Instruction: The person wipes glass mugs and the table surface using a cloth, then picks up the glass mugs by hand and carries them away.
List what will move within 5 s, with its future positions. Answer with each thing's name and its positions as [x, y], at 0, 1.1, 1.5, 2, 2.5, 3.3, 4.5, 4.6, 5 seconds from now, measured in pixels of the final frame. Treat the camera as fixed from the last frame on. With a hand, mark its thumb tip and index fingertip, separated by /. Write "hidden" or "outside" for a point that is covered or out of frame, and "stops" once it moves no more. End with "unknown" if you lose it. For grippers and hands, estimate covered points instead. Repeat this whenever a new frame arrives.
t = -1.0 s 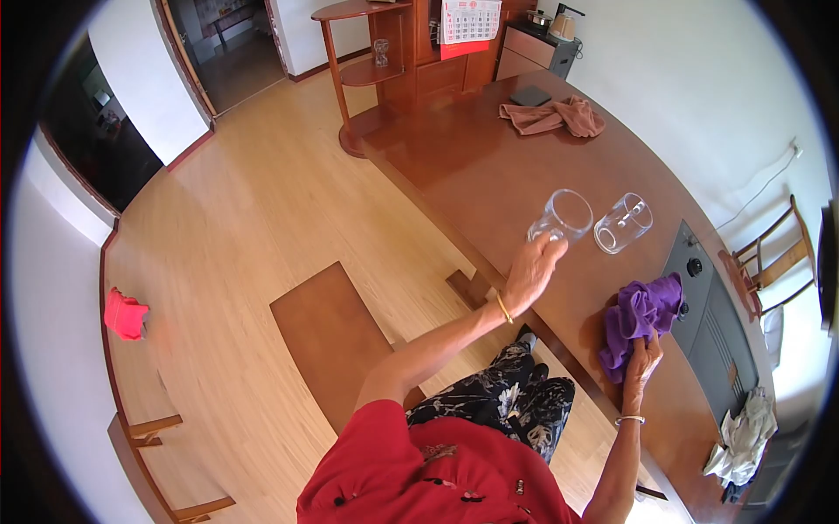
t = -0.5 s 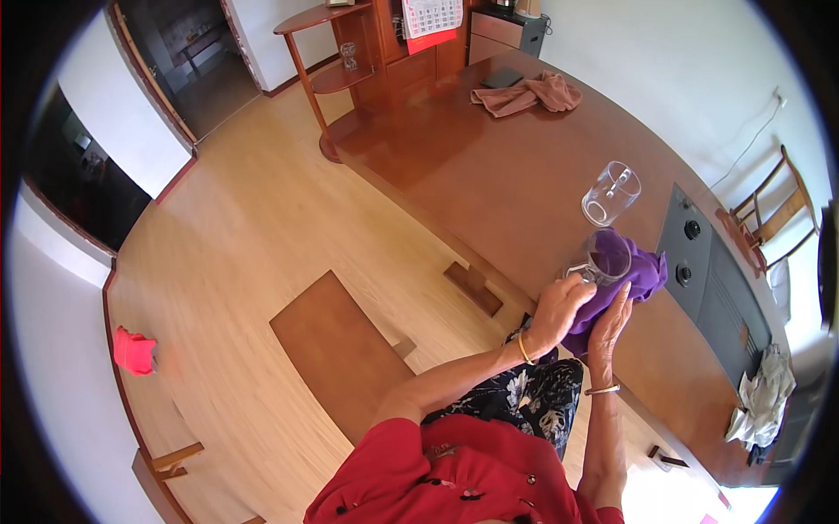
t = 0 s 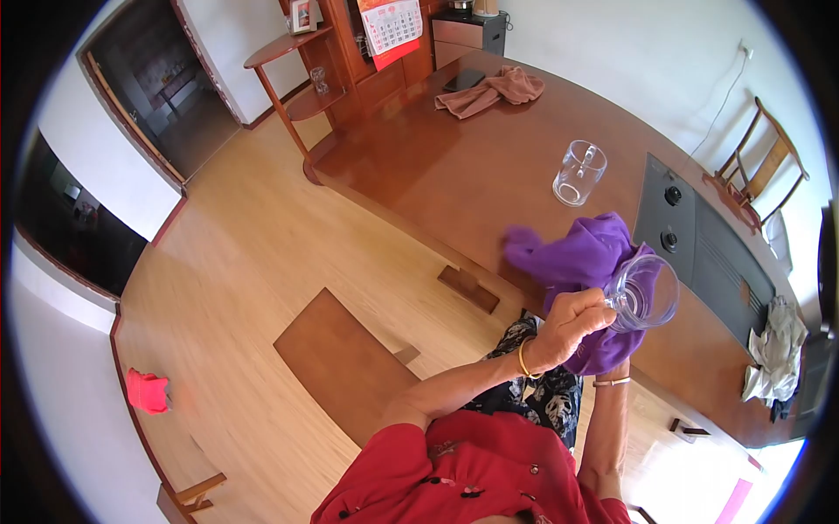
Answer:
clear glass mug: [641, 293] [509, 236] [515, 175] [434, 146] [327, 106] [309, 80] [225, 116] [222, 117] [183, 159]
clear glass mug: [579, 173] [579, 173] [582, 171] [603, 183] [586, 153] [511, 129] [319, 78] [316, 85] [253, 108]
purple cloth: [585, 272] [647, 319] stops
left hand: [608, 310]/[589, 326] [461, 251]/[450, 278] [476, 177]/[472, 198] [403, 163]/[400, 177] [303, 119]/[300, 134] [280, 89]/[273, 102] [213, 122]/[207, 131] [208, 124]/[203, 131] [172, 166]/[169, 172]
right hand: [608, 300]/[600, 292] [648, 222]/[647, 207] [595, 161]/[586, 150] [604, 205]/[611, 229] [588, 169]/[600, 193] [513, 142]/[524, 162] [312, 85]/[320, 89] [310, 92]/[318, 97] [248, 115]/[256, 118]

